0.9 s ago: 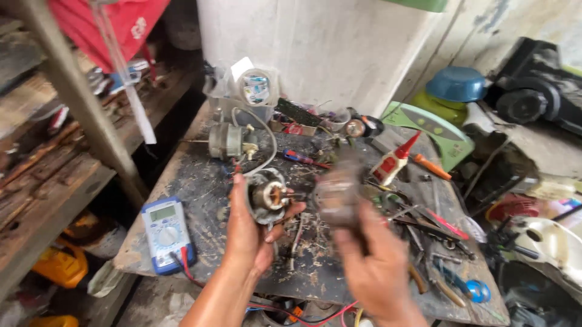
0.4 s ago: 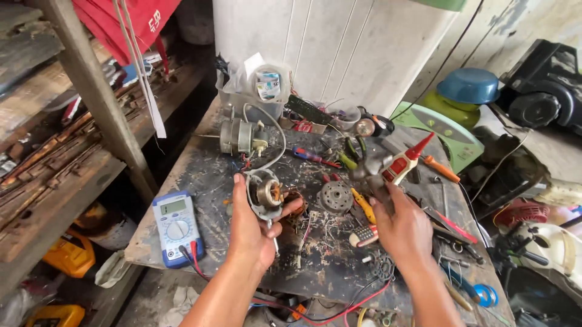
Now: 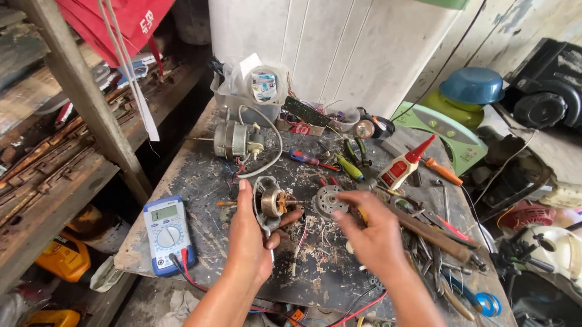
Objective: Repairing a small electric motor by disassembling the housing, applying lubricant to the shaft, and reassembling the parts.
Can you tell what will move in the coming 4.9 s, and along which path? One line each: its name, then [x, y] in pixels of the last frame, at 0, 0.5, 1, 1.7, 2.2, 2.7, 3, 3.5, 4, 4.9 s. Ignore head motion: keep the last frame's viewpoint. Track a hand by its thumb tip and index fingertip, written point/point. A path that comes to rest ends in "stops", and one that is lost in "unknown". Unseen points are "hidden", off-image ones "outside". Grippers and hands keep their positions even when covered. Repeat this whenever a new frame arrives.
motor end housing with rotor and shaft: [269, 203] [274, 206] [273, 204] [268, 199] [272, 202] [279, 202] [284, 210] [292, 215] [286, 212] [285, 224]
left hand: [243, 183]/[276, 193] [254, 184]/[283, 201] [255, 185]/[278, 202] [256, 179]/[276, 194] [261, 184]/[279, 199] [288, 206]/[276, 184] [299, 223]/[285, 193] [305, 224]/[289, 198] [298, 212]/[290, 206] [295, 208]/[288, 213]
right hand: [338, 211]/[339, 197] [308, 213]/[305, 206] [299, 215]/[301, 204] [292, 207]/[290, 198] [294, 209]/[291, 207] [295, 217]/[288, 208] [288, 230]/[282, 215] [299, 226]/[290, 233] [293, 234]/[297, 227] [280, 237]/[293, 233]

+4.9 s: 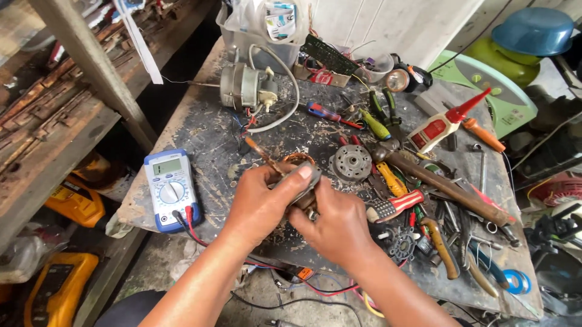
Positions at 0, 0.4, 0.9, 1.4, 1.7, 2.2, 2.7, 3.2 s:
motor end housing with rotor and shaft: [301, 186] [304, 177] [290, 169] [311, 161] [317, 162] [302, 152] [304, 149] [298, 149]
hammer with wooden handle: [436, 183] [436, 183] [436, 183] [436, 183] [436, 183] [440, 186] [418, 147] outside
left hand: [314, 170]/[305, 174] [300, 158]/[307, 167] [281, 146]/[295, 164] [307, 175]/[320, 164] [315, 173]/[328, 148] [308, 163]/[298, 137] [315, 156]/[300, 136] [310, 159]/[296, 133]
right hand: [294, 201]/[309, 196] [294, 204]/[303, 176] [325, 182]/[326, 172] [343, 159]/[346, 154] [347, 159]/[354, 144] [408, 176]/[410, 161] [411, 176]/[432, 129] [460, 246]/[502, 219]

